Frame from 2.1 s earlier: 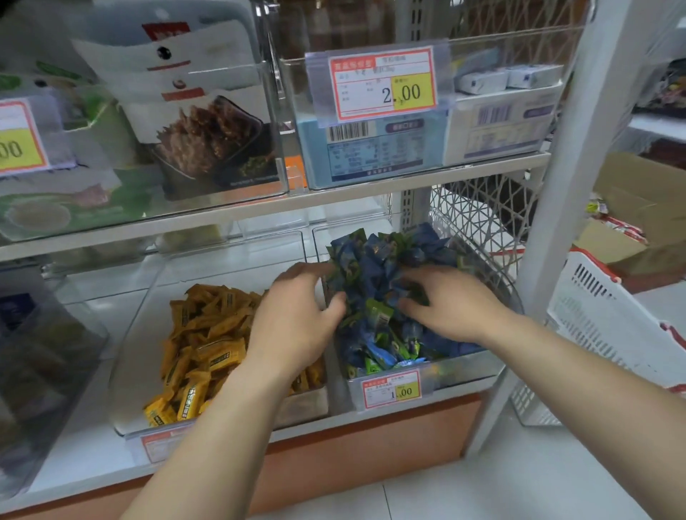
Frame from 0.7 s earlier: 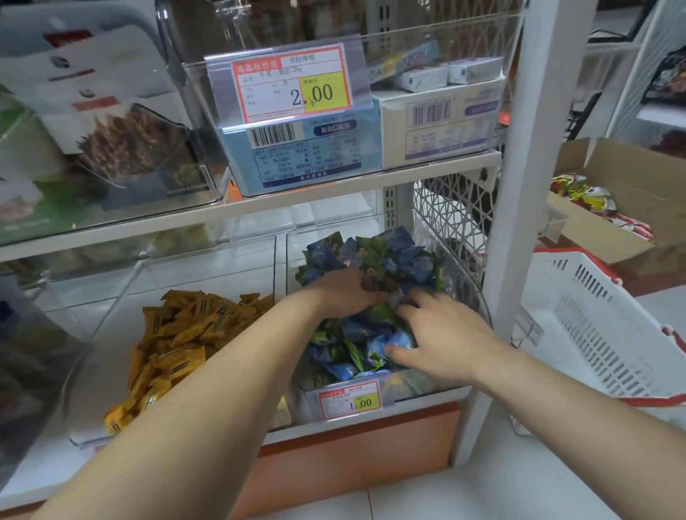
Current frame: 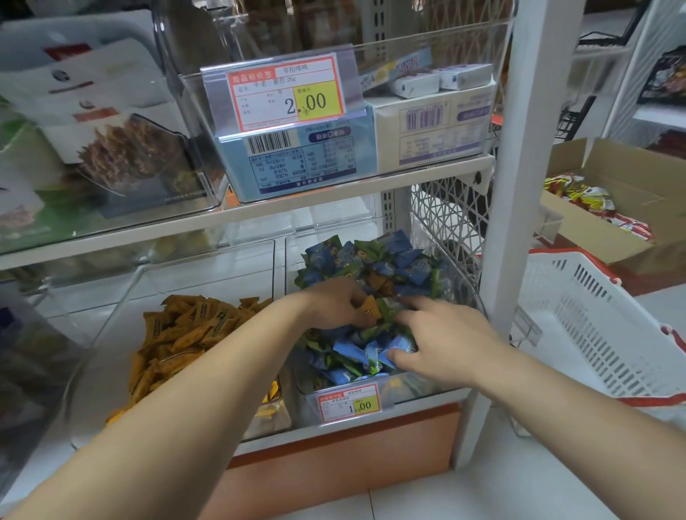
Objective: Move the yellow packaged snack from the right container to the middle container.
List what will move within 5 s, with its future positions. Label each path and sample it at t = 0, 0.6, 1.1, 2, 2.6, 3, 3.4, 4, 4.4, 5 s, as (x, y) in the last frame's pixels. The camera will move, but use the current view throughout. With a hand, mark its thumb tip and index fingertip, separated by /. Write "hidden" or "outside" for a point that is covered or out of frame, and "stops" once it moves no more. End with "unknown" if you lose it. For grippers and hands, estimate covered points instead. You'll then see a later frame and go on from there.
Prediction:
yellow wrapped snacks: (370, 308) (376, 269) (423, 261) (395, 268) (384, 307) (384, 306) (385, 306) (386, 296) (337, 299) hidden
yellow wrapped snacks: hidden hidden hidden hidden hidden (374, 268) (377, 264) (344, 252) (280, 294) (174, 326)
left hand: (376, 319)/(356, 323) (384, 254)/(372, 256) (380, 258)/(383, 264) (362, 259)/(365, 257) (371, 267)/(365, 266) (394, 278)/(380, 266) (389, 276)/(378, 265) (354, 236)/(342, 233) (291, 277)/(280, 273) (185, 330)/(172, 309)
right hand: (383, 348)/(390, 317) (389, 262)/(379, 244) (420, 267)/(426, 266) (397, 283)/(397, 257) (385, 312)/(377, 293) (386, 312)/(380, 294) (385, 312)/(379, 290) (384, 303)/(381, 281) (323, 304)/(329, 280) (212, 328)/(233, 292)

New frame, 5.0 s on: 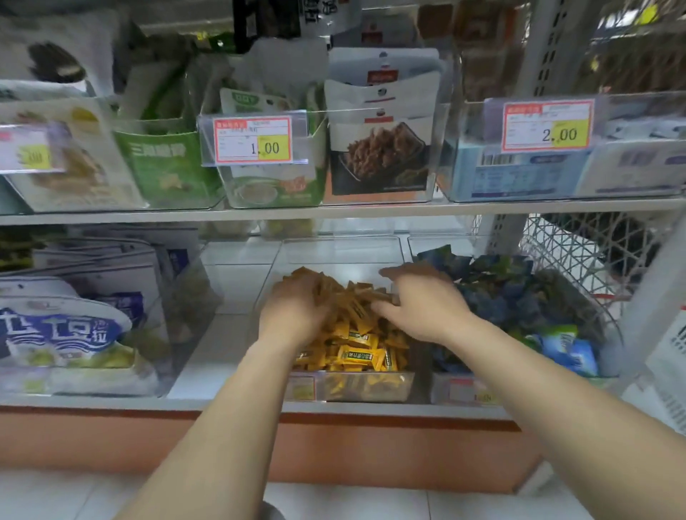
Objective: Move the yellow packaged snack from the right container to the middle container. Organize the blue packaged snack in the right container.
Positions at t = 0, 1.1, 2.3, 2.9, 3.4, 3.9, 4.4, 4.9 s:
yellow wrapped snacks: hidden hidden (503, 295) (523, 280) (521, 269) (419, 274) hidden hidden
left hand: (336, 296)/(322, 278) (491, 317)/(471, 310) (499, 284)/(495, 281) (513, 275)/(512, 272) (513, 277)/(518, 251) (439, 275)/(429, 252) (437, 260)/(429, 257) (501, 314)/(497, 312)
right hand: (369, 299)/(380, 274) (501, 323)/(500, 301) (504, 324)/(525, 290) (523, 291)/(522, 280) (524, 279)/(542, 268) (499, 303)/(508, 271) (498, 330)/(502, 313) (501, 334)/(522, 287)

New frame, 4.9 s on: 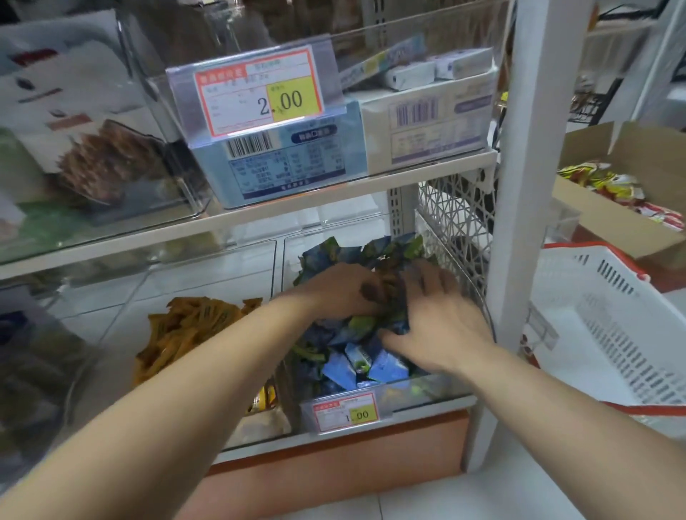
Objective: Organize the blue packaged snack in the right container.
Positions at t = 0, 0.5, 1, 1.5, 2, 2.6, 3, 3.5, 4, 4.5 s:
yellow wrapped snacks: hidden hidden (390, 296) (389, 283) (355, 258) (316, 277) (222, 293) hidden hidden hidden
yellow wrapped snacks: hidden hidden hidden hidden hidden hidden hidden (368, 281) (379, 284) (385, 276)
left hand: (383, 308)/(383, 304) (398, 278)/(364, 289) (385, 322)/(403, 278) (386, 305)/(394, 285) (363, 257)/(360, 240) (334, 267)/(330, 257) (249, 291)/(236, 282) (277, 288)/(274, 271) (383, 279)/(387, 263) (392, 296)/(394, 258)
right hand: (378, 333)/(401, 272) (372, 334)/(390, 310) (375, 333)/(407, 315) (380, 331)/(408, 309) (379, 321)/(401, 278) (337, 297)/(328, 282) (336, 328)/(349, 289) (340, 352)/(344, 300) (341, 388)/(348, 329) (344, 387)/(348, 321)

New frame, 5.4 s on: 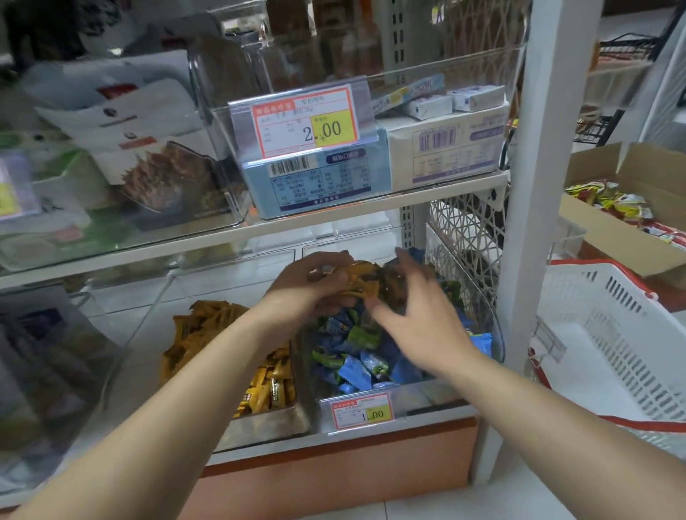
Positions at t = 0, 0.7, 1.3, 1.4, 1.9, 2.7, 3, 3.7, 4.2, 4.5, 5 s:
yellow wrapped snacks: (360, 281) (304, 302) hidden hidden hidden hidden hidden hidden hidden hidden hidden
yellow wrapped snacks: hidden hidden (391, 290) (391, 290) (390, 287) (389, 281) (374, 266) (362, 292) (262, 277) hidden hidden
left hand: (347, 273)/(351, 262) (316, 299)/(311, 282) (277, 290)/(269, 271) (315, 275)/(310, 262) (408, 293)/(400, 283) (395, 273)/(386, 264) (380, 250)/(370, 244) (374, 279)/(373, 279) (278, 277)/(266, 264) (273, 288)/(259, 265) (394, 285)/(390, 284)
right hand: (365, 295)/(392, 248) (342, 318)/(337, 286) (391, 327)/(406, 290) (392, 325)/(405, 292) (394, 328)/(403, 300) (393, 327)/(403, 303) (396, 320)/(406, 283) (368, 299)/(380, 286) (349, 331)/(354, 295) (369, 334)/(379, 291) (380, 351)/(384, 318)

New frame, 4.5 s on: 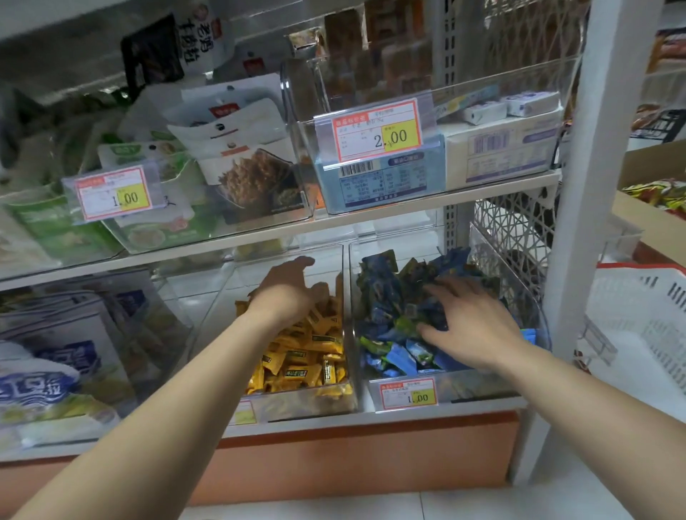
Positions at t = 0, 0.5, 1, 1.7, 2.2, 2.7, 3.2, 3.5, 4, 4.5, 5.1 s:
yellow wrapped snacks: hidden hidden hidden (422, 280) (440, 271) (413, 265) (317, 280) hidden hidden hidden hidden
yellow wrapped snack: hidden hidden hidden hidden hidden hidden hidden hidden hidden (401, 277) (354, 287)
left hand: (326, 279)/(313, 257) (437, 280)/(433, 280) (438, 307)/(432, 301) (430, 273)/(430, 274) (438, 248)/(440, 249) (424, 269)/(420, 263) (324, 281)/(318, 266) (430, 272)/(426, 273) (434, 296)/(433, 290) (388, 259)/(389, 256) (346, 280)/(338, 271)
right hand: (414, 324)/(424, 284) (424, 339)/(428, 311) (428, 340)/(431, 313) (426, 338)/(428, 306) (426, 285)/(441, 263) (427, 300)/(429, 272) (414, 319)/(423, 305) (416, 330)/(429, 325) (427, 322)/(427, 324) (426, 313)/(426, 272) (373, 279)/(378, 256)

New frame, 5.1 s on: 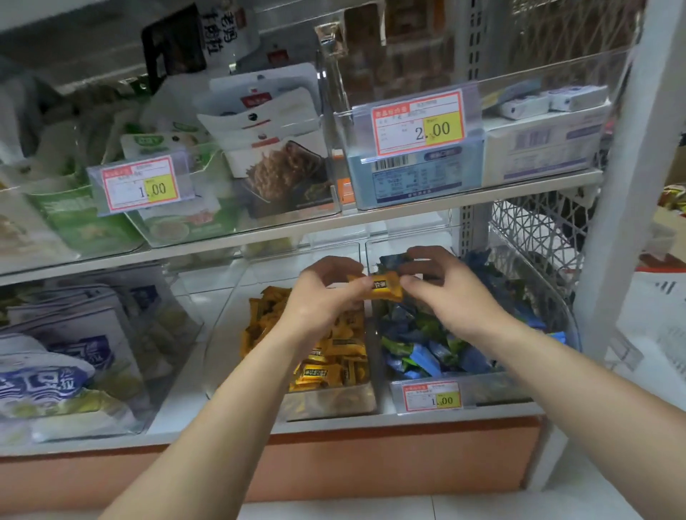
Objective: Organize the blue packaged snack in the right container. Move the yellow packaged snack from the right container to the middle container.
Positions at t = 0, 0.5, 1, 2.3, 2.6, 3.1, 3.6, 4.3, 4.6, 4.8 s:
yellow wrapped snacks: hidden hidden (447, 357) (439, 350) (442, 319) (422, 294) (395, 284) (311, 289) hidden hidden
yellow wrapped snack: hidden hidden hidden hidden hidden hidden hidden (449, 371) (445, 354) (443, 343)
left hand: (373, 278)/(363, 268) (345, 289)/(338, 276) (387, 324)/(380, 288) (387, 323)/(380, 290) (388, 321)/(379, 286) (428, 310)/(405, 271) (398, 286)/(377, 259) (319, 291)/(311, 273) (357, 300)/(349, 275) (427, 337)/(431, 326)
right hand: (399, 278)/(403, 255) (411, 344)/(395, 323) (419, 306)/(414, 298) (428, 370)/(426, 350) (419, 328)/(427, 309) (416, 269)/(417, 276) (411, 258)/(395, 270) (417, 304)/(419, 312) (456, 367)/(446, 362) (452, 373)/(452, 360)

